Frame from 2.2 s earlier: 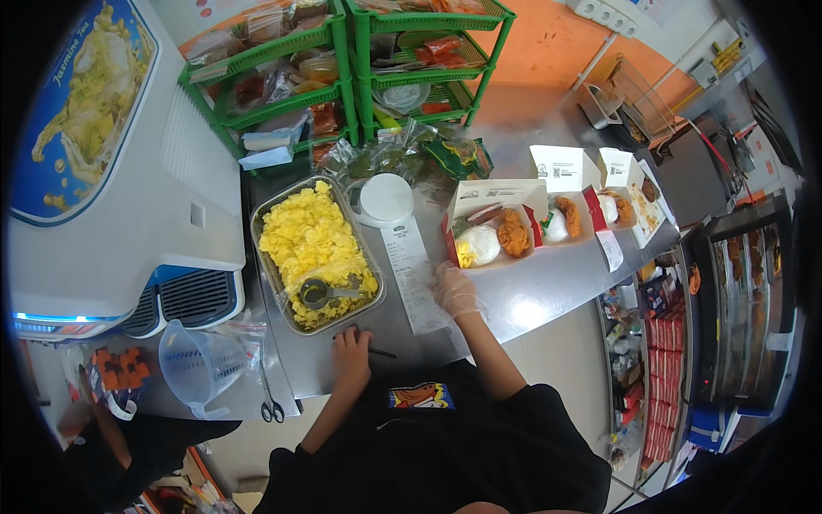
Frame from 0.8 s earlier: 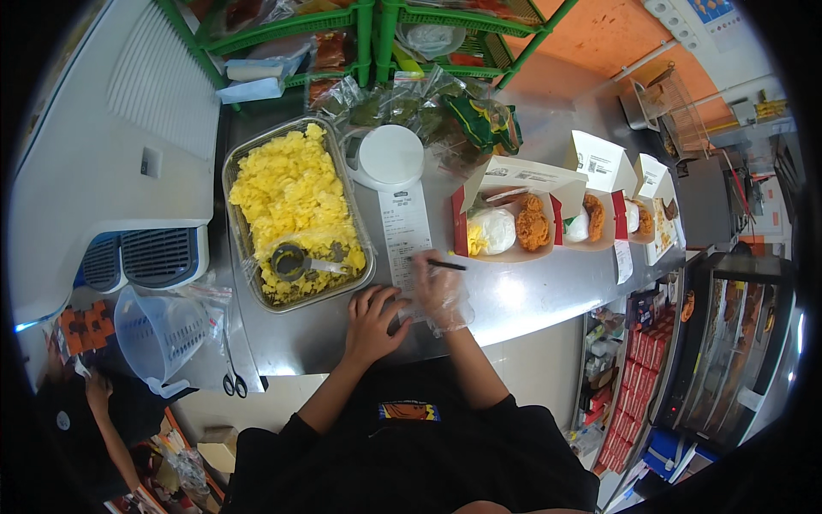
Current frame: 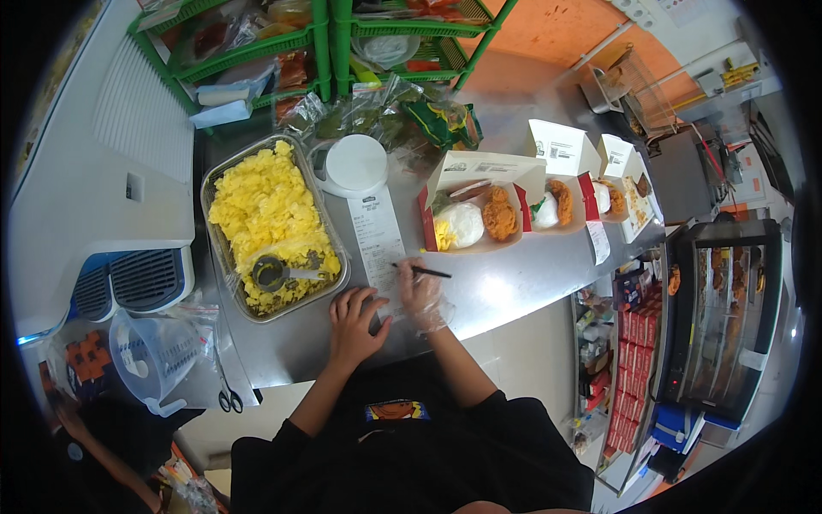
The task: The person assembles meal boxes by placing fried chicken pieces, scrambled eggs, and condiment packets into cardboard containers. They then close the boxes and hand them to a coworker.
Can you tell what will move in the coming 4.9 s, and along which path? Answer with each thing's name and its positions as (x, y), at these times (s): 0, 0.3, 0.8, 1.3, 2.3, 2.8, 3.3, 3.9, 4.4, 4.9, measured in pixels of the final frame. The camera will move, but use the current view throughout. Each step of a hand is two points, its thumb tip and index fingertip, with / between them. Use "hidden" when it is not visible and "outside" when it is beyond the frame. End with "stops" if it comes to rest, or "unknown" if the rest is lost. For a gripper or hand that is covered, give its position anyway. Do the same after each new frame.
black pen: (423, 270) (436, 277) (415, 286) (425, 288) (418, 294) (430, 292) (425, 292) (378, 318) hidden hidden
right hand: (401, 265)/(401, 266) (416, 269)/(411, 272) (396, 276)/(398, 274) (407, 279)/(405, 280) (398, 287)/(397, 285) (409, 283)/(407, 284) (406, 284)/(403, 285) (379, 268)/(391, 280) (520, 303)/(505, 301) (673, 308)/(667, 307)

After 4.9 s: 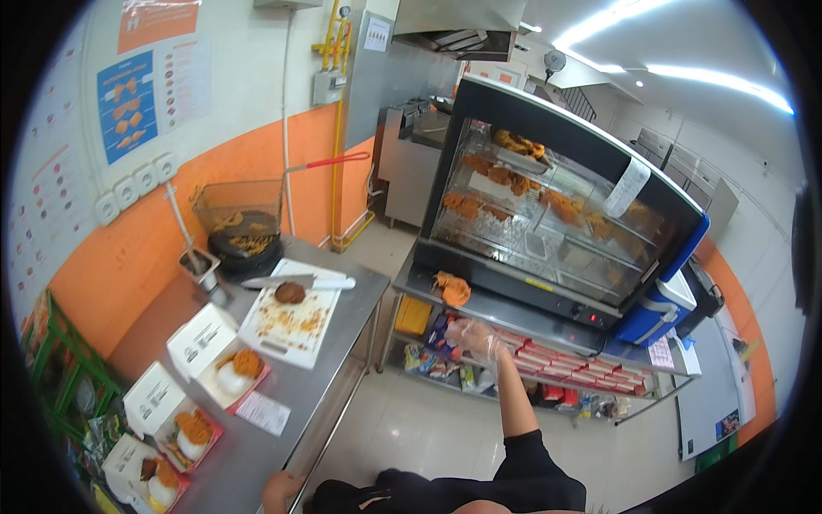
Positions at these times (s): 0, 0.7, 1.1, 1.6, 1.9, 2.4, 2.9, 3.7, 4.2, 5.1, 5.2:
cardboard meal box with rice, chicken and sauce packets: (176, 424) (176, 424) (176, 424) (176, 424) (176, 424) (176, 424) (176, 424) (176, 424) (183, 431) (189, 436) (190, 436)
fried chicken piece: hidden hidden hidden (340, 336) (176, 431) (135, 422) (146, 412) (156, 412) (157, 412) (168, 415) (167, 415)
green and orange sauce packet: hidden hidden hidden (170, 435) (170, 435) (168, 430) (163, 427) (162, 420) (155, 430) stops
left hand: (301, 482)/(292, 481) (342, 355)/(337, 361) (323, 455)/(320, 461) (188, 459)/(172, 455) (181, 454)/(169, 447) (184, 453)/(180, 443) (183, 448)/(184, 448) (195, 455)/(192, 454) (195, 459)/(195, 461) stops
right hand: (452, 329)/(452, 333) (489, 172)/(503, 174) (487, 175)/(502, 169) (371, 326)/(356, 319) (207, 420)/(201, 414) (178, 411)/(178, 404) (195, 404)/(194, 401) (205, 401)/(202, 400) (207, 400)/(205, 399) (217, 400)/(215, 402) (217, 400)/(215, 401)

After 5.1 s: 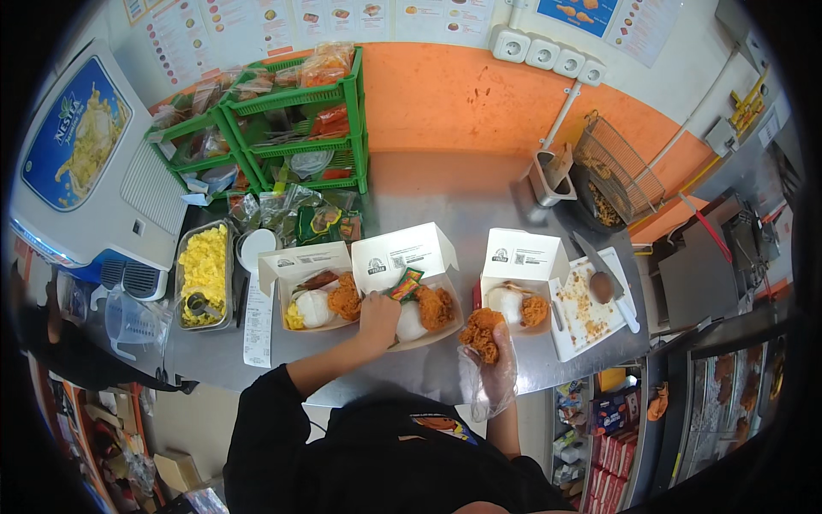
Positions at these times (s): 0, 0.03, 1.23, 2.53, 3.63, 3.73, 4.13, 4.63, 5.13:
cardboard meal box with rice, chicken and sauce packets: (411, 297) (411, 297) (411, 294) (416, 289) (415, 300) (412, 317) (404, 344) (404, 358) (404, 359)
fried chicken piece: (483, 334) (483, 334) (429, 331) (389, 317) (378, 372) stops
left hand: (386, 315)/(384, 316) (386, 315)/(384, 316) (384, 336)/(372, 338) (401, 350)/(378, 311) (416, 349)/(380, 311) (405, 359)/(375, 326) (367, 307)/(356, 290) (352, 357)/(367, 339) (360, 351)/(369, 334)
right hand: (502, 328)/(487, 316) (503, 328)/(488, 316) (431, 324)/(429, 306) (392, 338)/(385, 313) (437, 285)/(466, 265) (433, 307)/(457, 288) (457, 297)/(466, 280) (450, 357)/(444, 344) (452, 363)/(448, 339)

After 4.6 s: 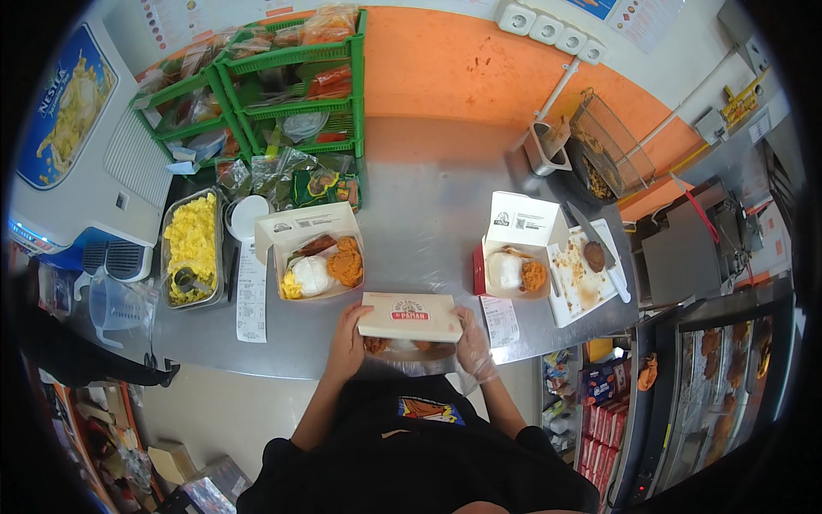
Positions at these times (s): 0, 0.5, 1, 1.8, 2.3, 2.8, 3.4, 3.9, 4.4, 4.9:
cardboard meal box with rice, chicken and sauce packets: (410, 328) (410, 329) (411, 343) (415, 346) (416, 348) (415, 342) (415, 344) (417, 344) (415, 347) (398, 340)
left hand: (354, 330)/(369, 310) (363, 323)/(371, 304) (372, 363)/(375, 332) (391, 363)/(382, 330) (394, 375)/(384, 340) (377, 349)/(385, 322) (382, 367)/(381, 330) (400, 383)/(392, 361) (401, 387)/(394, 377) (379, 370)/(368, 364)
right hand: (453, 326)/(447, 313) (456, 332)/(450, 307) (458, 370)/(443, 328) (454, 362)/(439, 324) (457, 366)/(442, 331) (461, 352)/(442, 323) (461, 355)/(441, 326) (457, 351)/(438, 332) (454, 357)/(434, 357) (429, 358)/(421, 343)

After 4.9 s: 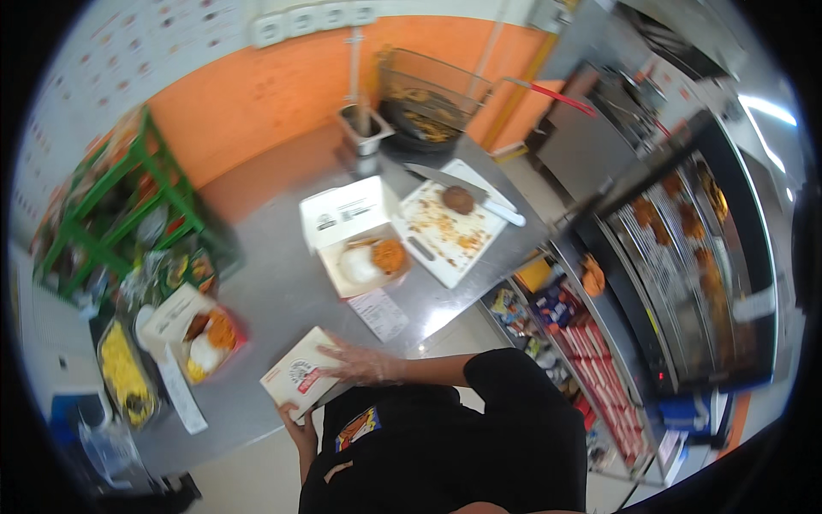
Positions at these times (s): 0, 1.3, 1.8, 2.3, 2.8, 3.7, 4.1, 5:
cardboard meal box with rice, chicken and sauce packets: (304, 374) hidden hidden hidden hidden (283, 343) stops
sliding glass door of the food warmer: hidden (710, 312) (694, 265) (679, 244) (674, 237) hidden hidden hidden
left hand: (309, 407)/(295, 406) (579, 290)/(573, 283) (574, 284)/(571, 280) (579, 284)/(579, 282) (591, 286)/(589, 283) (156, 334)/(126, 335) (189, 356)/(182, 340) (214, 370)/(196, 344)
right hand: (340, 378)/(316, 370) (683, 281)/(684, 281) (667, 234)/(666, 235) (645, 199)/(643, 201) (639, 203)/(636, 204) (225, 307)/(225, 270) (230, 309)/(217, 301) (247, 339)/(223, 304)

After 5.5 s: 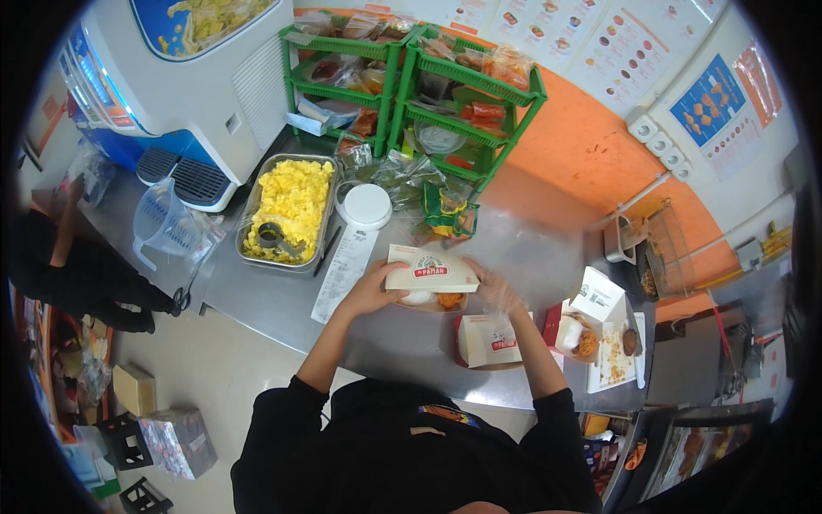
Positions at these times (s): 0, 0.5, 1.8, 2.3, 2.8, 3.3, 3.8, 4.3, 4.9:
cardboard meal box with rice, chicken and scrambled egg: (432, 279) (428, 279) (424, 278) (418, 280) (420, 269) (415, 264) (413, 265) (414, 266) (442, 271)
left hand: (404, 296)/(406, 266) (398, 296)/(403, 267) (401, 299)/(405, 268) (394, 303)/(400, 276) (393, 276)/(396, 253) (389, 270)/(390, 246) (383, 284)/(389, 258) (382, 297)/(389, 277) (533, 406)/(542, 392)
right hand: (461, 283)/(461, 257) (453, 290)/(456, 259) (443, 300)/(456, 261) (450, 314)/(439, 271) (455, 288)/(446, 255) (449, 262)/(439, 240) (437, 291)/(439, 251) (434, 294)/(430, 264) (594, 373)/(590, 384)

